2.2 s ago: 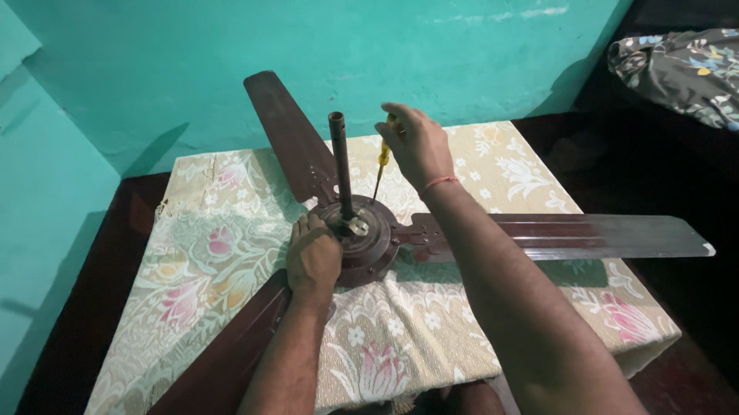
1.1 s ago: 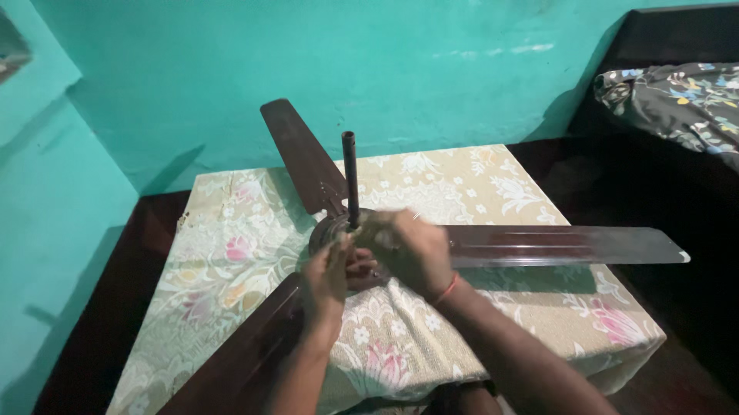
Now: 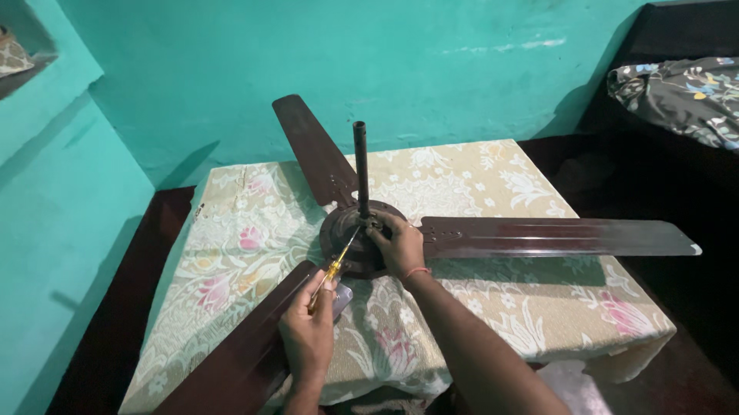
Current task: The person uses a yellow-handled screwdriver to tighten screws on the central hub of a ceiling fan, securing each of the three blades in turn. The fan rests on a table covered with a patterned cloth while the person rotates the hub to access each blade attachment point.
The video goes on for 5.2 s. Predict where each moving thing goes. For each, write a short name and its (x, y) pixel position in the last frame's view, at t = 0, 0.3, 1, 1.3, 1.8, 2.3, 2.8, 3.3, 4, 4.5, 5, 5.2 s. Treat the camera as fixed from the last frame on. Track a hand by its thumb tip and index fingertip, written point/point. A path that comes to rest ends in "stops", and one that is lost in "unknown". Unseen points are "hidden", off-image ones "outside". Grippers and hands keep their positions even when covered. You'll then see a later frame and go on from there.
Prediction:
yellow-handled screwdriver: (333, 270) (335, 269) (342, 271) (345, 270) (345, 267) (340, 268) (344, 265) (343, 266) (361, 296) (370, 304) (362, 325) (372, 306)
left hand: (328, 287)/(323, 272) (327, 288)/(323, 272) (341, 288)/(337, 273) (338, 282)/(345, 279) (343, 273)/(341, 264) (344, 271)/(337, 264) (345, 273)/(338, 263) (342, 273)/(336, 262) (360, 309)/(352, 287) (364, 280)/(355, 269) (371, 295)/(363, 296) (375, 280)/(369, 279)
right hand: (369, 232)/(372, 212) (369, 230)/(373, 211) (367, 230)/(368, 211) (367, 229)/(367, 212) (368, 229)/(369, 211) (367, 229)/(369, 211) (367, 226)/(366, 212) (368, 229)/(369, 213) (368, 221)/(369, 213) (368, 217)/(370, 214) (363, 238)/(376, 213) (373, 266)/(383, 243)

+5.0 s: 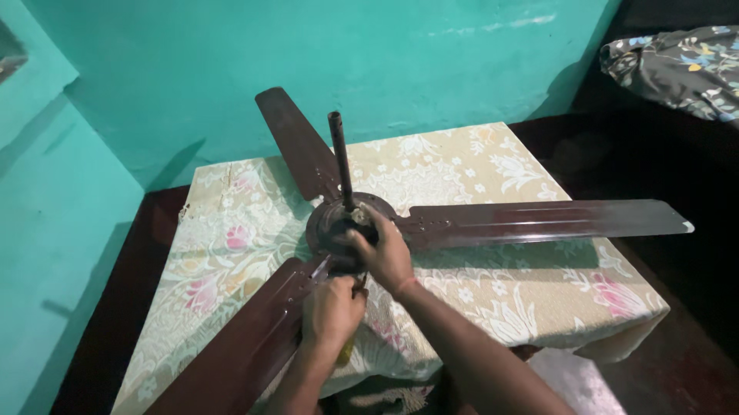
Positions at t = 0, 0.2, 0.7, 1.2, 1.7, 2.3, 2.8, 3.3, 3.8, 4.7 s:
yellow-handled screwdriver: (353, 320) (363, 302) (420, 274) (475, 269) (475, 278) stops
left hand: (363, 290)/(355, 291) (365, 275)/(360, 274) (377, 259)/(378, 267) (361, 263)/(356, 261) (369, 232)/(322, 182) (367, 229)/(315, 186) (360, 220)/(313, 191) (356, 214)/(309, 194) (308, 184)/(330, 237) (320, 200)/(321, 237)
right hand: (351, 233)/(364, 206) (362, 261)/(372, 237) (421, 283)/(413, 267) (472, 268)/(465, 259) (375, 225)/(384, 186) (367, 215)/(378, 189) (370, 217)/(391, 188) (376, 213)/(393, 192) (391, 181)/(396, 223) (386, 196)/(394, 225)

